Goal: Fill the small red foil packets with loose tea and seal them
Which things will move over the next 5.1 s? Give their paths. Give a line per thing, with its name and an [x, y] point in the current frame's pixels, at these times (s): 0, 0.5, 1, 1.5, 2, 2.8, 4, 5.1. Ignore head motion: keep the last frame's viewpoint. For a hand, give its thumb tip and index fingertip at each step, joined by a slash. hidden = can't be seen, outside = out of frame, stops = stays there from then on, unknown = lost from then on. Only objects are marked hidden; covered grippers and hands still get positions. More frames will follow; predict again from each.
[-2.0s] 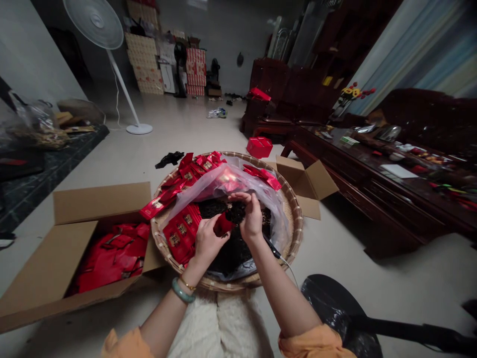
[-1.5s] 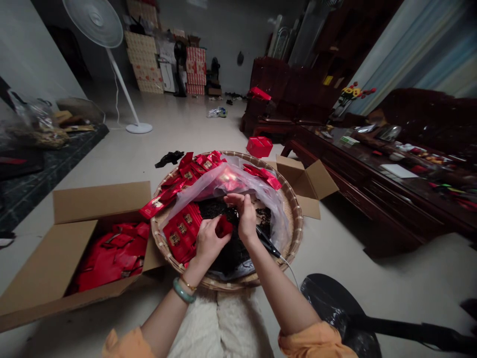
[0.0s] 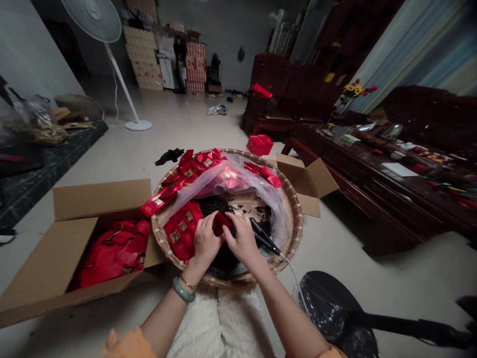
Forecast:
red foil tea packet: [221, 224] [221, 225] [220, 227] [220, 228] [230, 228] [229, 235] [226, 240] [226, 242]
black corded heat sealer: [265, 237] [265, 237] [265, 237] [265, 237] [265, 237] [265, 237] [265, 237] [251, 224]
left hand: [221, 227]/[217, 212] [224, 228]/[218, 212] [224, 226]/[219, 214] [225, 228]/[220, 213] [226, 239]/[225, 233] [233, 234]/[233, 233] [235, 229]/[234, 228] [240, 237]/[235, 234]
right hand: [227, 227]/[223, 214] [234, 220]/[229, 215] [220, 219]/[216, 217] [222, 226]/[220, 223] [239, 213]/[237, 218] [236, 217]/[237, 225] [232, 219]/[236, 223] [243, 229]/[240, 220]

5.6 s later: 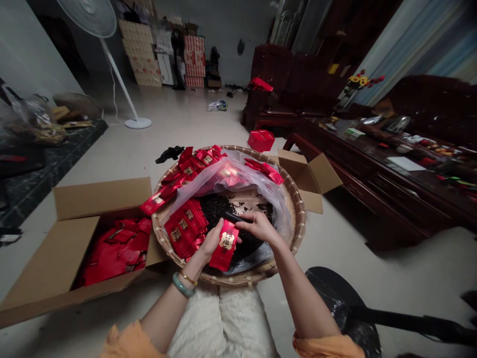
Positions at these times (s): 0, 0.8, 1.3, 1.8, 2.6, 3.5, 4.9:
black corded heat sealer: [242, 222] [241, 224] [241, 225] [240, 226] [240, 225] [254, 226] [261, 235]
left hand: [224, 218]/[238, 235] [225, 221]/[238, 235] [228, 215]/[234, 221] [228, 215]/[233, 221] [228, 216]/[233, 223] [230, 219]/[230, 226] [188, 232]/[181, 218]
right hand: [236, 225]/[234, 222] [239, 227]/[236, 224] [236, 229]/[233, 223] [235, 229]/[233, 225] [234, 230]/[232, 227] [249, 228]/[252, 223] [223, 224]/[221, 222]

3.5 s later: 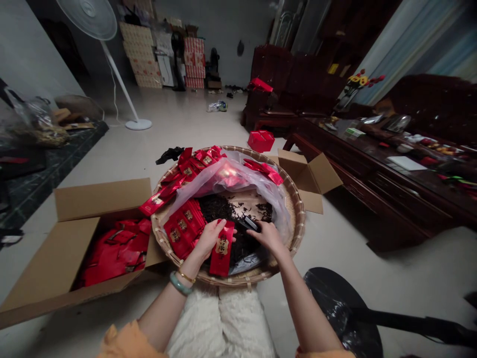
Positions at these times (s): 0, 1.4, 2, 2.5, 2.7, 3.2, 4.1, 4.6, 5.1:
red foil tea packet: hidden hidden [193, 227] [217, 236] [217, 243] [220, 244] [219, 246] [216, 248] [219, 237]
black corded heat sealer: [253, 227] [264, 236] stops
left hand: [229, 220]/[229, 226] [188, 233]/[180, 218] [186, 231]/[180, 214] [214, 236]/[215, 232] [214, 239]/[215, 236] [216, 242]/[217, 239] [214, 246]/[216, 242] [213, 243]/[215, 240] [202, 231]/[205, 231]
right hand: [248, 228]/[252, 224] [222, 224]/[219, 222] [205, 230]/[199, 227] [231, 229]/[230, 215] [230, 236]/[230, 220] [233, 238]/[232, 222] [229, 233]/[230, 232] [229, 237]/[226, 237] [229, 241]/[228, 236]

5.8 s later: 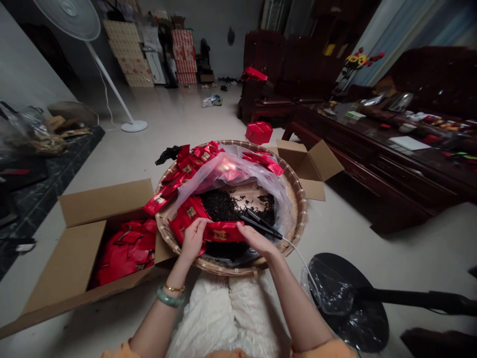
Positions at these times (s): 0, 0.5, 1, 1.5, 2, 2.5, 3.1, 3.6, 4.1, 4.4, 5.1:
red foil tea packet: [222, 232] [222, 231] [218, 226] [213, 224] [212, 222] [214, 221] [219, 221] [226, 219] [228, 217] [225, 217] [224, 217]
handful of loose dark tea: hidden hidden hidden hidden hidden [244, 218] [247, 214] [252, 199] [241, 201] hidden hidden
left hand: [206, 220]/[211, 224] [220, 232]/[216, 216] [219, 233]/[221, 215] [217, 227]/[212, 214] [217, 225]/[209, 211] [219, 225]/[212, 211] [222, 225]/[216, 212] [228, 225]/[225, 211] [231, 222]/[227, 207] [230, 222]/[225, 207] [229, 221]/[221, 206]
right hand: [236, 222]/[223, 235] [235, 221]/[221, 232] [245, 211]/[226, 222] [240, 223]/[244, 210] [224, 223]/[228, 212] [246, 204]/[241, 206] [253, 203]/[250, 202] [263, 189]/[258, 188] [255, 184]/[241, 187] [248, 186]/[230, 191] [234, 212]/[230, 199]

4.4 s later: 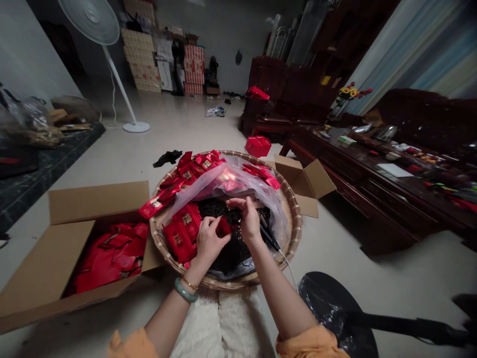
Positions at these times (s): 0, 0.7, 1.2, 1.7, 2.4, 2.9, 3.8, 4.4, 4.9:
red foil tea packet: [222, 227] [222, 227] [221, 227] [221, 229] [221, 229] [217, 228] [217, 232] [219, 236] [220, 236]
left hand: [227, 232]/[223, 217] [226, 231]/[220, 215] [226, 232]/[218, 216] [224, 231]/[218, 216] [225, 232]/[218, 219] [222, 232]/[214, 219] [215, 221]/[218, 219] [220, 222]/[224, 224] [221, 223]/[224, 224]
right hand: [249, 198]/[231, 201] [233, 222]/[230, 209] [231, 226]/[230, 207] [226, 225]/[222, 219] [228, 221]/[226, 216] [235, 226]/[231, 216] [247, 211]/[244, 211] [235, 221]/[223, 214] [234, 217]/[225, 211]

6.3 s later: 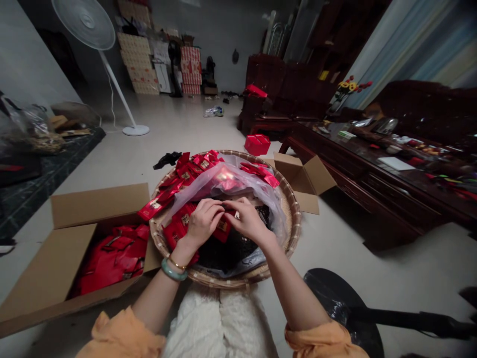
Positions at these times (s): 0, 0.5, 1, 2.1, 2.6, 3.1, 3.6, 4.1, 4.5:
red foil tea packet: [222, 228] [223, 228] [225, 229] [225, 246] [227, 239] [225, 242] [222, 239] [222, 245] [221, 246]
black corded heat sealer: [270, 235] [270, 235] [270, 235] [270, 235] [270, 235] [270, 235] [259, 224] [246, 224] [242, 226]
left hand: [221, 213]/[224, 212] [220, 221]/[224, 218] [223, 224]/[228, 222] [227, 218]/[226, 220] [238, 242]/[234, 236] [234, 243]/[234, 237] [230, 230]/[232, 231] stops
right hand: [228, 214]/[219, 205] [231, 219]/[222, 209] [230, 212]/[225, 211] [226, 222]/[229, 223] [229, 212]/[236, 220] [226, 214]/[237, 225] [258, 227]/[263, 215] [238, 229]/[235, 219] [234, 228]/[231, 220]

